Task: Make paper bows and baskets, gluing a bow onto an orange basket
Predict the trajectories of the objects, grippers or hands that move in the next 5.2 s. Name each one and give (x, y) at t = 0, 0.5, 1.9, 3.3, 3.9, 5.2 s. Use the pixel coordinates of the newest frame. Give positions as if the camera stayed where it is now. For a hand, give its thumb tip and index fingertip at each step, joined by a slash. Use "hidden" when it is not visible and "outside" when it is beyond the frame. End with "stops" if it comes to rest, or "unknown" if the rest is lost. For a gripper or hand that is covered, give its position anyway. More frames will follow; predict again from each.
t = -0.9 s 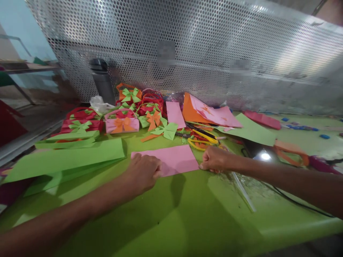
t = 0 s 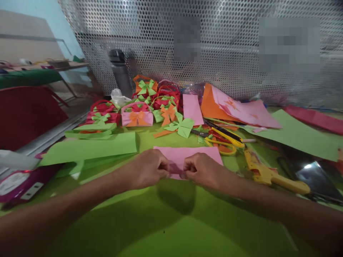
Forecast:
pink paper strip: (188, 160) (186, 159) (184, 161) (191, 158) (197, 159) (194, 164)
left hand: (164, 174)/(159, 179) (155, 173)/(147, 178) (153, 173)/(160, 168) (172, 167)/(173, 168) (176, 171)/(174, 170) (164, 174)/(155, 174)
right hand: (186, 175)/(190, 178) (181, 175)/(191, 178) (170, 174)/(186, 175) (190, 172)/(190, 179) (186, 172)/(188, 179) (186, 183)/(187, 187)

